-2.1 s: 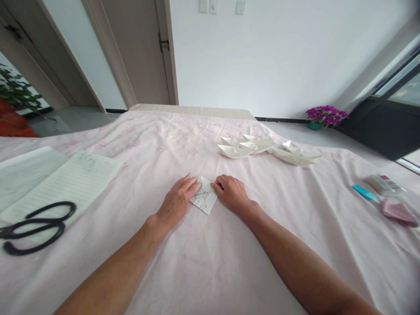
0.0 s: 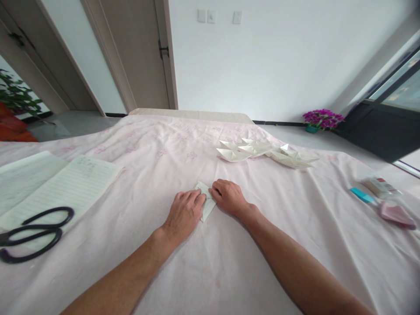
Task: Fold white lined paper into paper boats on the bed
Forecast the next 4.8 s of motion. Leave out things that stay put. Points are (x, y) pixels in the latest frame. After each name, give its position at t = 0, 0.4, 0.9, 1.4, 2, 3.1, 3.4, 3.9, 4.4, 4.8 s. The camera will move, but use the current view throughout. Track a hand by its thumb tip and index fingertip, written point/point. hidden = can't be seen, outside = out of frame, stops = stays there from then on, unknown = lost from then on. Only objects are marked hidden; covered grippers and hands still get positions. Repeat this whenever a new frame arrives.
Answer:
left hand: (200, 206)/(206, 200) (199, 205)/(204, 197) (197, 209)/(203, 196) (195, 210)/(203, 196) (193, 210)/(201, 197) (208, 213)/(204, 194) stops
right hand: (212, 189)/(216, 195) (213, 189)/(215, 193) (209, 193)/(213, 186) (212, 191)/(212, 186) (214, 189)/(216, 187) (214, 188)/(215, 192) stops

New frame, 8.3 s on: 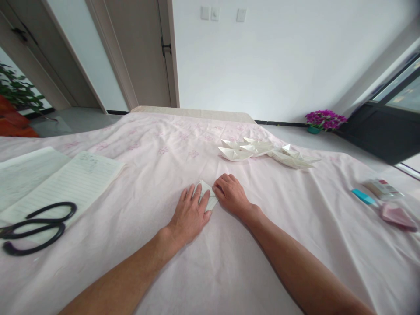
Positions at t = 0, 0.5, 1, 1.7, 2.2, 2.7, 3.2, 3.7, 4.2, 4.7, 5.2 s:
folded white lined paper: (205, 196) (206, 196) (205, 196) (205, 195) (205, 195) (205, 196) (205, 196) (206, 196) (206, 199) (205, 199) (204, 207)
left hand: (209, 210)/(210, 192) (209, 210)/(209, 192) (209, 210)/(210, 192) (209, 210)/(209, 192) (209, 210)/(209, 192) (209, 210)/(210, 192) (209, 210)/(210, 192) (208, 209)/(207, 190) (202, 206)/(201, 187) (202, 199)/(200, 187) (200, 198)/(194, 180)
right hand: (215, 187)/(217, 190) (215, 186)/(217, 190) (215, 186)/(217, 190) (215, 187)/(217, 190) (215, 187)/(217, 190) (215, 187)/(217, 190) (215, 187)/(217, 190) (215, 188)/(216, 187) (217, 188)/(215, 180) (214, 192)/(219, 191) (212, 194)/(217, 195)

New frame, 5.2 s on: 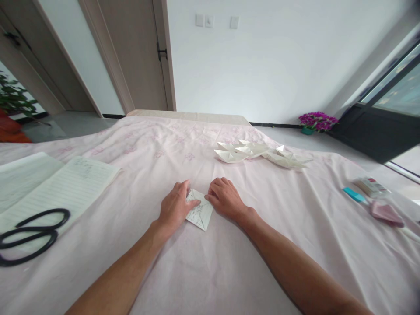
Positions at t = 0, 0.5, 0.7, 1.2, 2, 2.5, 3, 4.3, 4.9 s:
folded white lined paper: (199, 209) (208, 218) (207, 215) (205, 185) (202, 196) (199, 192) stops
left hand: (196, 201)/(190, 183) (199, 208)/(193, 204) (197, 204)/(193, 200) (197, 192)/(194, 191) (195, 206)/(198, 203) (192, 198)/(186, 204) (189, 194)/(183, 200) (190, 195)/(199, 190) (193, 196)/(198, 187)
right hand: (207, 196)/(212, 197) (207, 193)/(211, 196) (212, 188)/(210, 189) (208, 191)/(208, 188) (212, 197)/(206, 197) (210, 190)/(212, 194) (211, 187)/(215, 193) (212, 188)/(214, 190) (206, 189)/(210, 188)

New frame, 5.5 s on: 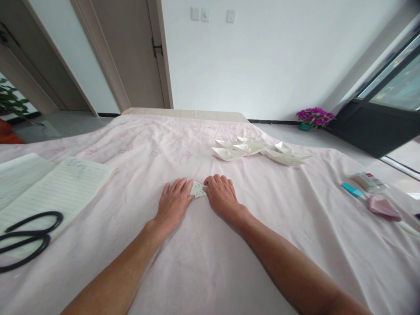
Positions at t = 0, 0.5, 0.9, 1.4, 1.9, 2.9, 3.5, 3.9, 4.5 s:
folded white lined paper: (198, 189) (198, 189) (198, 189) (197, 189) (198, 190) (198, 192) (198, 193) (198, 193) (201, 202)
left hand: (190, 196)/(193, 183) (189, 196)/(191, 183) (190, 196)/(191, 183) (190, 196)/(191, 183) (190, 196)/(192, 185) (192, 196)/(193, 185) (191, 196)/(193, 187) (190, 196)/(193, 188) (189, 194)/(190, 195)

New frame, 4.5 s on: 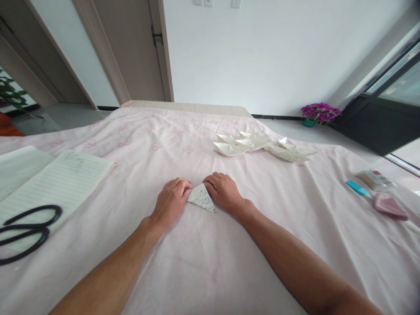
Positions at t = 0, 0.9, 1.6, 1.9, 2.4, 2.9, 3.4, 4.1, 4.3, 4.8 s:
folded white lined paper: (201, 198) (200, 194) (198, 194) (192, 197) (189, 184) (191, 187) (193, 190) (195, 181) (196, 182) (197, 185)
left hand: (189, 190)/(191, 191) (191, 189)/(192, 177) (194, 186)/(194, 183) (192, 189)/(193, 185) (187, 185)/(189, 186) (189, 186)/(193, 181) (189, 188)/(193, 181) (195, 186)/(196, 171) (192, 182)/(197, 172) (192, 180)/(201, 173)
right hand: (206, 183)/(205, 185) (207, 187)/(208, 190) (203, 186)/(197, 186) (196, 193)/(194, 192) (197, 191)/(191, 186) (202, 192)/(189, 185) (199, 193)/(187, 188) (201, 187)/(191, 177) (202, 185)/(194, 178) (205, 183)/(201, 179)

